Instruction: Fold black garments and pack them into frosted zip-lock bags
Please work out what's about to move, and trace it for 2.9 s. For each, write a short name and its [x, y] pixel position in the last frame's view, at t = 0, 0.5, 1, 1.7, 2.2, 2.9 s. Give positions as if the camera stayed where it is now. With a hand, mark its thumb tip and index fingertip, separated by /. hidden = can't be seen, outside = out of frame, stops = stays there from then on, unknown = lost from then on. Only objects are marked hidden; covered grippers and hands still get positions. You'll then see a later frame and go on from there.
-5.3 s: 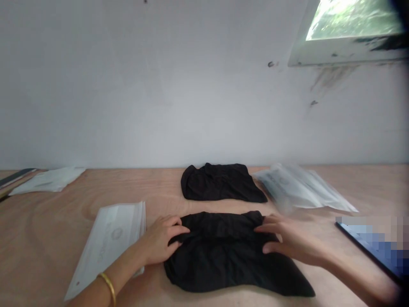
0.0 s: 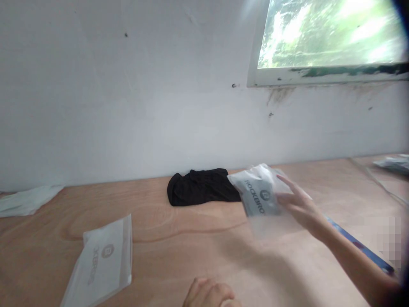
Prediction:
black garment: [201, 188] [201, 188] [201, 254] [201, 268] stops
frosted zip-lock bag: [268, 201] [285, 217] [273, 218] stops
right hand: [277, 199]/[276, 180] [247, 212]/[246, 202] [253, 258]/[248, 262] [239, 253]/[229, 246] [232, 231]/[231, 231] [257, 278]/[252, 273]

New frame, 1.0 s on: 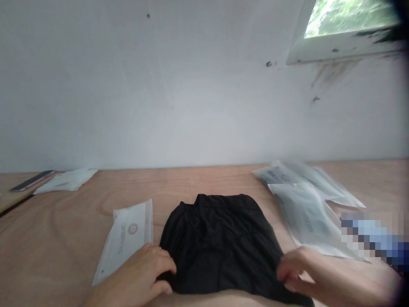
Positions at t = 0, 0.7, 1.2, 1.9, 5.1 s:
black garment: [220, 246] [221, 259] [222, 260] [221, 262] [202, 269]
frosted zip-lock bag: [127, 237] [127, 237] [127, 237] [127, 237] [206, 266]
left hand: [174, 265]/[181, 262] [180, 244]/[189, 240] [190, 224]/[190, 223] [170, 278]/[182, 260] outside/[226, 294]
right hand: [276, 258]/[270, 260] [260, 250]/[249, 241] [252, 227]/[251, 226] [281, 279]/[275, 273] [227, 252]/[226, 253]

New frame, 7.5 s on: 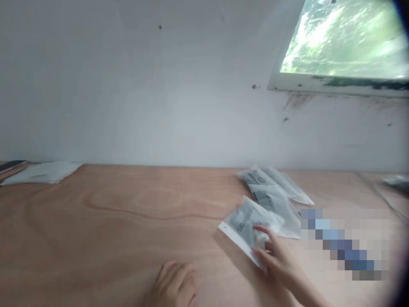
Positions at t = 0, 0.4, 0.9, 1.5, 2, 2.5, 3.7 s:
black garment: [249, 227] [204, 304] [210, 303] [195, 274] [211, 239] [214, 249] [206, 199]
frosted zip-lock bag: [249, 229] [199, 304] [210, 301] [195, 277] [144, 262] [91, 263] [99, 260]
left hand: [188, 288]/[199, 289] [194, 252]/[190, 243] [196, 247]/[197, 258] [182, 236]/[185, 252] [130, 235]/[131, 237] [119, 235]/[122, 228] [163, 174]/[160, 177]
right hand: [257, 244]/[256, 229] [233, 276]/[220, 248] [199, 237]/[203, 250] [205, 266]/[193, 255] [217, 226]/[206, 230] [218, 242]/[225, 248] [249, 165]/[249, 160]

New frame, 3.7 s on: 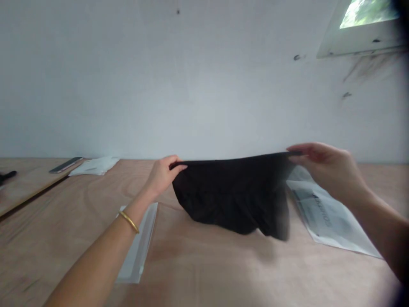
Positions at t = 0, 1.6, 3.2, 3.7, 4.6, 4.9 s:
black garment: hidden [297, 292] [258, 276] [245, 288] [233, 186] [229, 198]
black garment: [233, 194] [225, 204] stops
frosted zip-lock bag: [326, 217] [300, 285] [130, 242] stops
left hand: [187, 167]/[184, 169] [246, 268]/[239, 236] [132, 228]/[130, 211] [221, 285]/[228, 239] [183, 150]/[175, 151] [192, 213]/[193, 210]
right hand: [288, 156]/[288, 150] [340, 260]/[333, 280] [266, 244]/[259, 236] [262, 286]/[257, 294] [315, 148]/[312, 145] [300, 204]/[294, 199]

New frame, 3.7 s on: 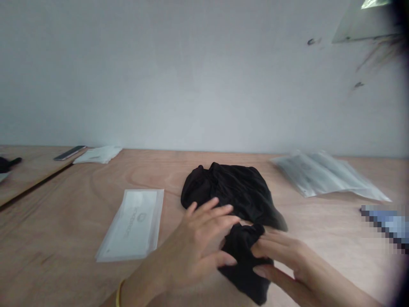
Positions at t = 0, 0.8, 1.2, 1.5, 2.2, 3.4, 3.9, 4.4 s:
black garment: [246, 260] [237, 172] [231, 185] stops
frosted zip-lock bag: [312, 174] [312, 174] [312, 174] hidden hidden [246, 258] [245, 249] [145, 233]
black garment: hidden hidden hidden hidden hidden [241, 260] [257, 257] [268, 256]
left hand: [223, 259]/[230, 221] [188, 137]/[180, 138] [194, 200]/[195, 197] [192, 206]/[197, 202] [237, 221]/[232, 201] [214, 226]/[217, 240] [214, 229]/[217, 227] [133, 201]/[130, 195]
right hand: [261, 261]/[256, 268] [320, 136]/[317, 134] [299, 193]/[294, 188] unknown

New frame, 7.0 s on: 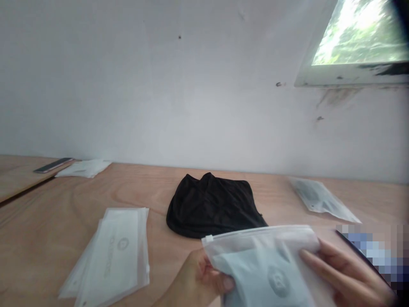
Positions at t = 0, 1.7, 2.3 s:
frosted zip-lock bag: [265, 266] [121, 266] [116, 249]
black garment: [265, 277] [261, 264] [226, 274]
left hand: [236, 284]/[236, 251] [122, 226]/[117, 215] [181, 267]/[190, 232]
right hand: [308, 247]/[286, 231] [258, 242]/[247, 235] [238, 263]/[240, 273]

